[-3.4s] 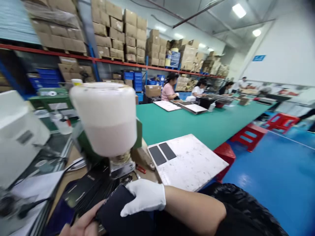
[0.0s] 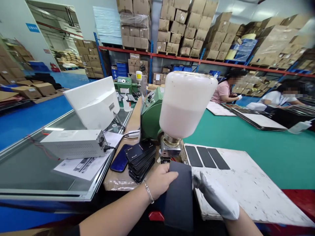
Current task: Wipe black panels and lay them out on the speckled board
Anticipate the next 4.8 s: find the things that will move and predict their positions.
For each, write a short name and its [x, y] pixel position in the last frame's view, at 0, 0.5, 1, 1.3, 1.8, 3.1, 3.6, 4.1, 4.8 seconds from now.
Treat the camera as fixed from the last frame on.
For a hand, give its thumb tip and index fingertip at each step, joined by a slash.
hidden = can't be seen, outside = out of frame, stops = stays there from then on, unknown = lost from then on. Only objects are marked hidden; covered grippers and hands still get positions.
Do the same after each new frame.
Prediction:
black rectangular panel: [179, 195] [142, 191] [176, 193] [193, 174] [137, 168] [149, 189] [160, 181] [171, 190] [196, 171]
left hand: [180, 175]/[183, 171] [140, 167]/[143, 165] [167, 207]/[169, 205] [178, 167]/[173, 175] [120, 164]/[121, 168] [125, 164]/[141, 165] [159, 190]/[160, 179] [165, 188]/[169, 191] [157, 156]/[177, 162]
right hand: [200, 171]/[182, 171] [152, 171]/[145, 166] [181, 178]/[182, 175] [206, 172]/[204, 172] [152, 166]/[146, 163] [145, 176]/[140, 169] [159, 186]/[157, 173] [182, 185]/[182, 179] [204, 170]/[201, 170]

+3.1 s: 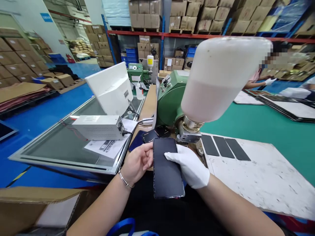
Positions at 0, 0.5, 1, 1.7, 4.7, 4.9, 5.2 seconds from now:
black rectangular panel: [167, 168] [176, 162] [187, 171] [214, 156] [252, 151] stops
small cleaning brush: [199, 147] [199, 147] [199, 147] [199, 147] [199, 147] [191, 155] [180, 166]
left hand: [146, 143]/[160, 146] [178, 169]/[178, 160] [185, 167]/[187, 171] [175, 139]/[196, 145] [168, 177]/[167, 179] [164, 173]/[165, 176] [162, 172]/[164, 176]
right hand: [166, 155]/[160, 149] [178, 165]/[175, 154] [200, 167]/[199, 162] [226, 155]/[222, 156] unknown

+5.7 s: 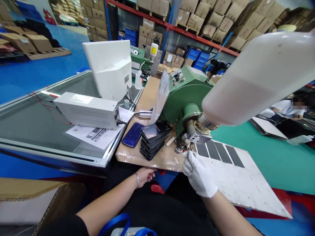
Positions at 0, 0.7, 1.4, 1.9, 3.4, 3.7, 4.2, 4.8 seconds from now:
small cleaning brush: [188, 148] [190, 153] [191, 159] [190, 150] [193, 152] [191, 152] [193, 151] [194, 147]
right hand: [191, 153]/[185, 158] [191, 160]/[187, 165] [191, 169]/[188, 177] [191, 157]/[191, 163] [195, 159]/[191, 164] [192, 158]/[192, 164] [192, 157]/[190, 154] [195, 153]/[195, 154]

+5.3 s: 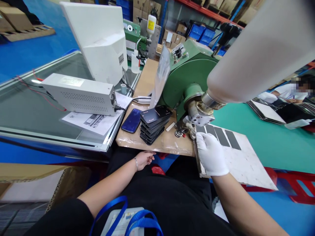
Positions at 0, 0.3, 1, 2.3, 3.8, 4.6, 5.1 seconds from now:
small cleaning brush: [192, 131] [193, 131] [197, 130] [199, 132] [205, 124] stops
black rectangular panel: hidden hidden hidden hidden [160, 113] [163, 110] [178, 149]
left hand: [154, 151]/[156, 154] [154, 151]/[156, 154] [154, 151]/[156, 154] [154, 152]/[156, 154] [168, 133]/[169, 132] [163, 116]/[157, 110] [164, 160]/[175, 134]
right hand: [198, 135]/[193, 135] [195, 135]/[195, 135] [200, 133]/[198, 134] [198, 135]/[202, 135] unknown

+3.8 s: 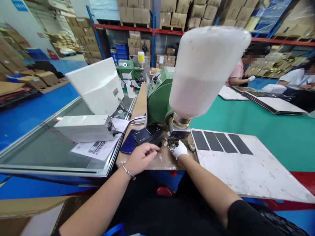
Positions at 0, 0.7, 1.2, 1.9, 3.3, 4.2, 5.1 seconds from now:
black rectangular panel: [146, 134] [152, 130] [164, 168] [202, 157] [182, 151] [178, 168] [163, 173]
black rectangular panel: hidden hidden hidden [156, 167] [169, 185] [154, 188] [141, 192]
left hand: [156, 153]/[158, 150] [152, 136]/[147, 130] [152, 181]/[160, 153] [173, 150]/[181, 159] [175, 154]/[172, 151] [172, 159]/[172, 156] [161, 166]/[157, 172]

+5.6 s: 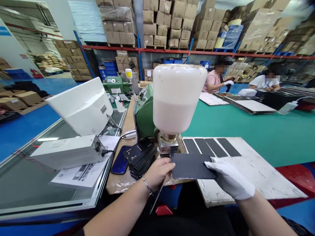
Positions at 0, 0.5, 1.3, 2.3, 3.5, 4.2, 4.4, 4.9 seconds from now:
black rectangular panel: [193, 167] [133, 173] [188, 185] [210, 175] [209, 188] stops
black rectangular panel: [157, 195] [87, 221] [139, 186] [150, 205] [175, 164] [165, 191] [183, 190] [146, 192]
left hand: [177, 165]/[177, 169] [117, 171]/[125, 175] [163, 159]/[173, 158] [158, 177]/[169, 190] [161, 166]/[161, 168] [158, 180]/[156, 168] [180, 169]/[184, 165] [142, 170]/[144, 162]
right hand: [204, 162]/[202, 163] [152, 165]/[152, 168] [184, 173]/[178, 167] [206, 164]/[212, 153] [184, 154]/[187, 172] [188, 167]/[180, 179] [195, 170]/[182, 168] [150, 171]/[145, 171]

